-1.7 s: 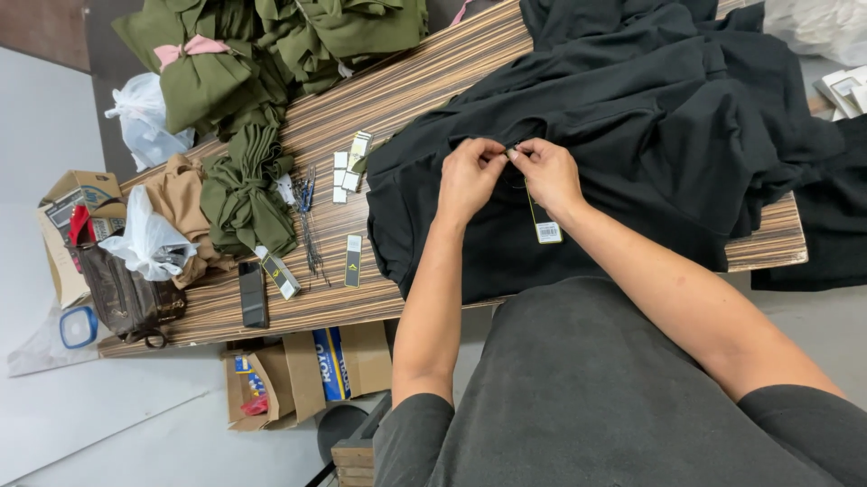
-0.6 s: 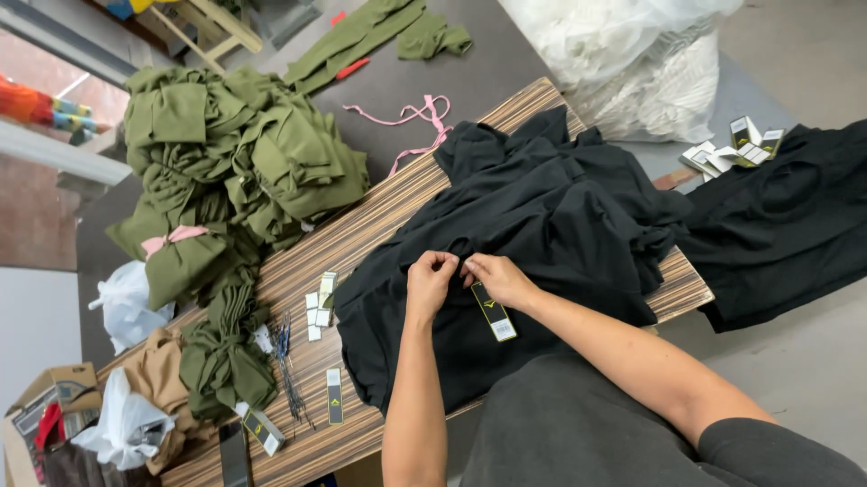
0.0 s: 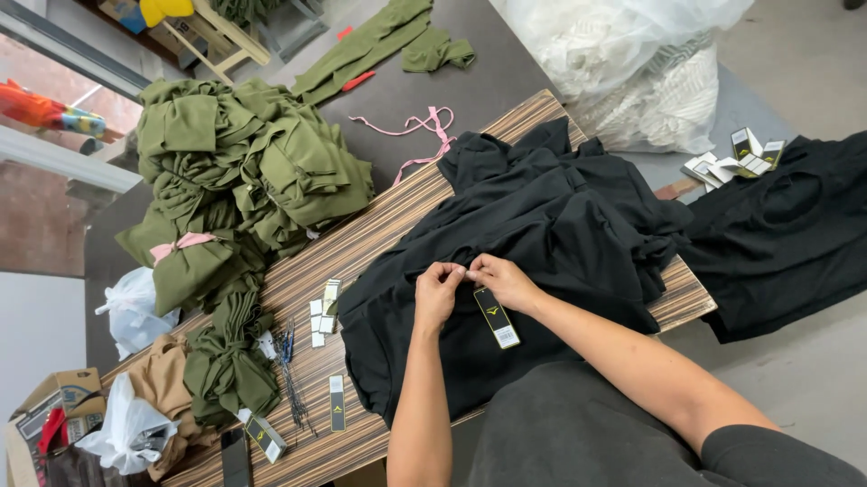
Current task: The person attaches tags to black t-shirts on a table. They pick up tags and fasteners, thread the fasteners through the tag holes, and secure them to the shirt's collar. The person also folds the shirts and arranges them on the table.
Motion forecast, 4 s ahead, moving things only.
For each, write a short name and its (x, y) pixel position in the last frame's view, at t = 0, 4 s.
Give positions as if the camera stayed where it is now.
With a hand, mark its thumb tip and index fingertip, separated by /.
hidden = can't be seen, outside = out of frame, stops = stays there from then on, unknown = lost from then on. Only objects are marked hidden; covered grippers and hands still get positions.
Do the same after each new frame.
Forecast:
black t-shirt: (522, 271) (773, 244)
left hand: (462, 270)/(462, 270) (751, 372)/(697, 360)
right hand: (471, 274)/(467, 272) outside

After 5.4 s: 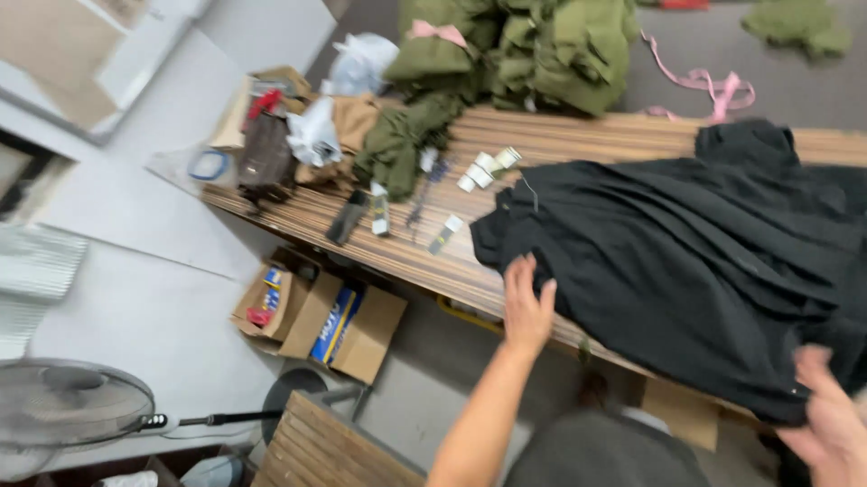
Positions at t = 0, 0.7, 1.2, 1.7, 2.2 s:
black t-shirt: (698, 277) (685, 325) (666, 300) (561, 266) (660, 269)
left hand: (550, 281)/(531, 257) (601, 270)/(595, 256) (682, 459)/(737, 433) (456, 371)/(490, 358) (503, 400)/(529, 398)
right hand: (814, 346)/(766, 340) outside/(784, 486) (724, 380)/(704, 357) unknown

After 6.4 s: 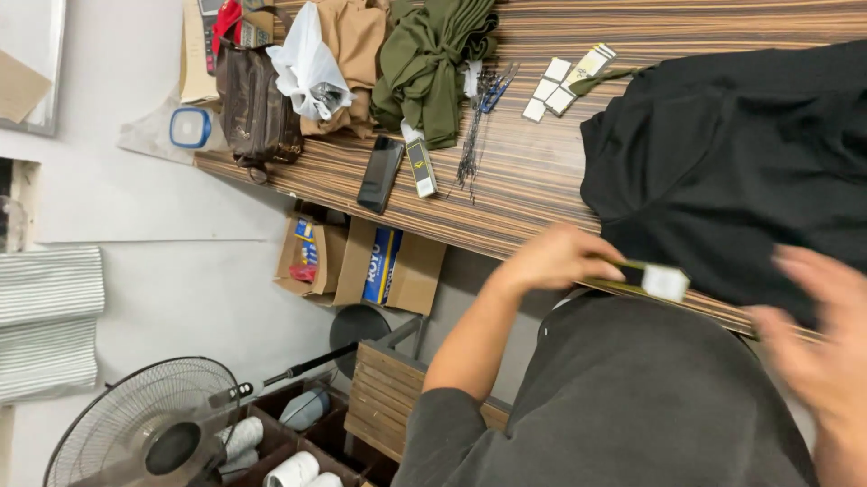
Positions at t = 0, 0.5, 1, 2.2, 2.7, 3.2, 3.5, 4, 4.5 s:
black and yellow hang tag: (645, 279) (758, 297) (734, 293) (695, 288) (716, 240) (718, 278) (720, 278) (724, 282) (731, 283)
hang tag with white squares: (546, 89) (548, 89) (532, 152) hidden (677, 239) (701, 283) (702, 282) (704, 281) (709, 283)
left hand: (621, 276)/(622, 267) (529, 124)/(527, 104) (537, 215)/(523, 214) (546, 224)/(526, 226) (660, 234)/(670, 222) (489, 156)/(485, 156) (482, 154)/(476, 158) (463, 145)/(463, 152) (456, 133)/(457, 143)
right hand: (752, 309)/(783, 263) (752, 303)/(750, 306) (728, 302)/(723, 296) (700, 290)/(686, 290) (689, 256)/(711, 230) (699, 286)/(712, 263) (702, 286)/(717, 268) (705, 289)/(718, 266) (712, 292)/(722, 269)

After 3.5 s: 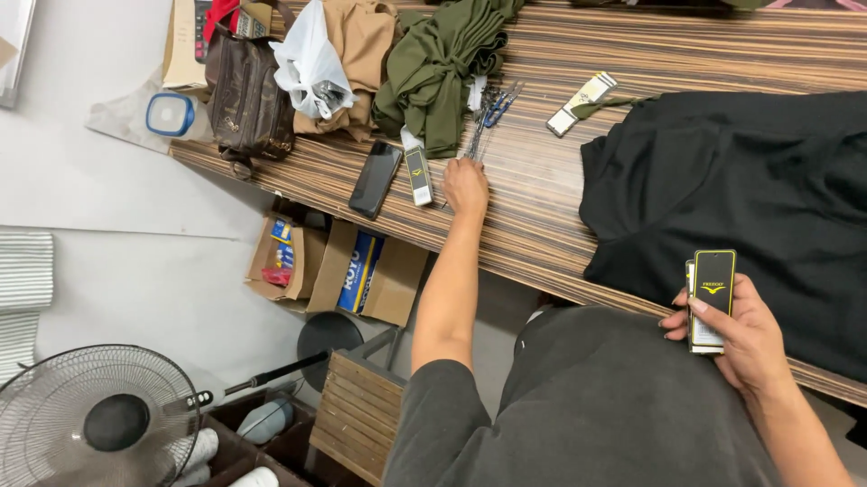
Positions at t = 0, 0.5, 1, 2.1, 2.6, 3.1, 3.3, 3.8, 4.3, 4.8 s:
black and yellow hang tag: (711, 298) (716, 301) (722, 303) (722, 304) (734, 309) (736, 307) (734, 308) (776, 289) outside outside
hang tag with white squares: (691, 300) (694, 300) (698, 302) (697, 301) (709, 307) (710, 304) (708, 305) hidden hidden hidden
thin black tag fastener: hidden hidden hidden (545, 176) (518, 146) (518, 146) (517, 148) (609, 206) (782, 317) (810, 311)
left hand: (478, 163)/(471, 167) (461, 152)/(460, 159) (454, 140)/(454, 150) (528, 175)/(512, 170) (474, 131)/(465, 141) (454, 122)/(451, 122) (510, 158)/(499, 163) (597, 207)/(614, 207) (734, 331)/(742, 323) (776, 381)/(774, 366)
right hand: (694, 305)/(708, 288) (698, 307)/(710, 285) (704, 311)/(713, 289) (706, 309)/(713, 292) (716, 313)/(723, 297) (719, 311)/(728, 293) (716, 311)/(726, 296) (753, 303)/(758, 275) (831, 297)/(849, 293) outside

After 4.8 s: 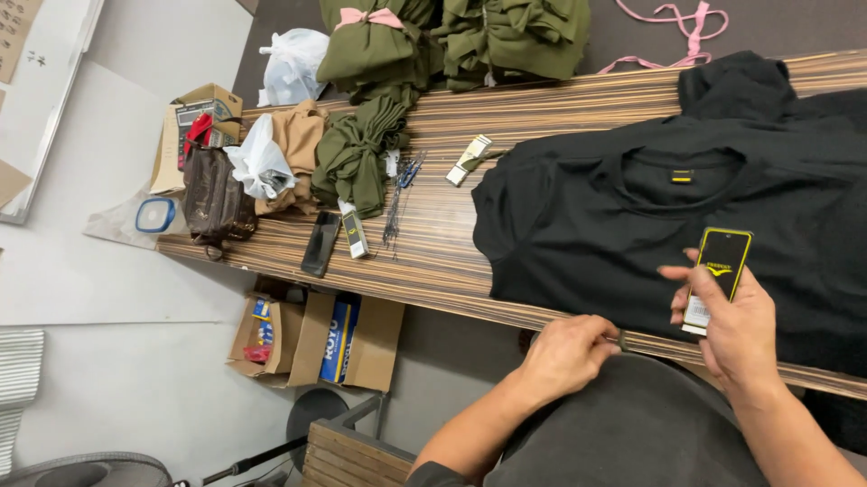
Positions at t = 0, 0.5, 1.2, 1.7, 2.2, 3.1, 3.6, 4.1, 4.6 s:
black and yellow hang tag: (715, 277) (685, 277) (677, 293) (674, 290) (675, 295) (676, 294) (666, 297) (618, 308) (554, 298)
thin black tag fastener: (601, 280) (608, 268) (668, 252) (663, 254) (664, 255) hidden hidden (566, 357) hidden
left hand: (614, 348)/(614, 337) (597, 269)/(586, 267) (671, 257)/(665, 247) (665, 255)/(662, 249) (664, 257)/(661, 252) (674, 264)/(676, 254) (658, 271)/(665, 258) (609, 281)/(618, 278) (547, 272)/(544, 258)
right hand: (694, 265)/(692, 257) (690, 264)/(669, 268) (677, 287)/(651, 280) (682, 282)/(652, 273) (674, 291)/(648, 276) (674, 284)/(653, 273) (669, 285)/(652, 263) (626, 288)/(611, 262) (569, 289)/(564, 263)

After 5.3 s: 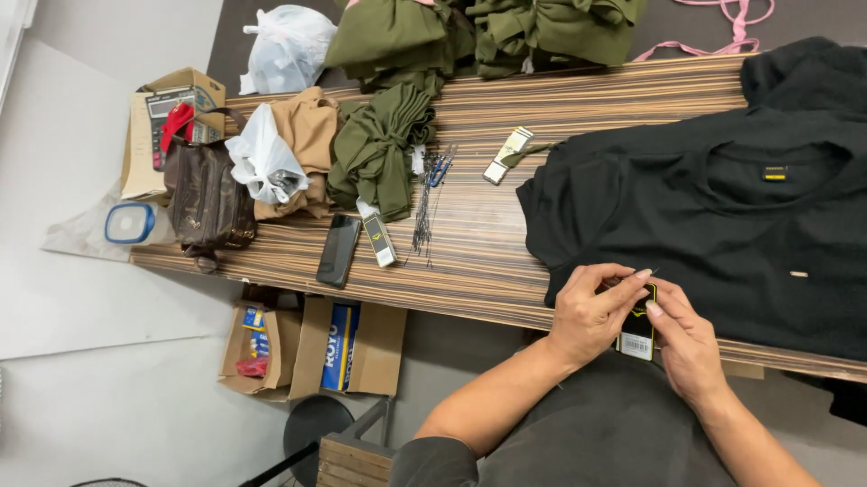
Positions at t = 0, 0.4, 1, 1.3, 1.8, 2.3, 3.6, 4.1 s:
black and yellow hang tag: (638, 321) (651, 327) (681, 307) (715, 258) (725, 251) (717, 246) (731, 254) (729, 251)
thin black tag fastener: hidden (664, 280) (691, 263) (722, 209) (729, 202) (731, 206) (742, 202) (739, 200)
left hand: (641, 286)/(647, 272) (655, 302)/(664, 288) (631, 254)/(623, 237) (697, 202)/(686, 201) (713, 194)/(708, 195) (720, 203)/(715, 200) (725, 191)/(715, 187) (716, 187)/(715, 191)
right hand: (653, 307)/(637, 285) (674, 286)/(653, 288) (712, 261)/(702, 263) (746, 217)/(745, 218) (742, 210)/(748, 210) (740, 212)/(745, 215) (765, 197)/(770, 198) (768, 192)/(770, 194)

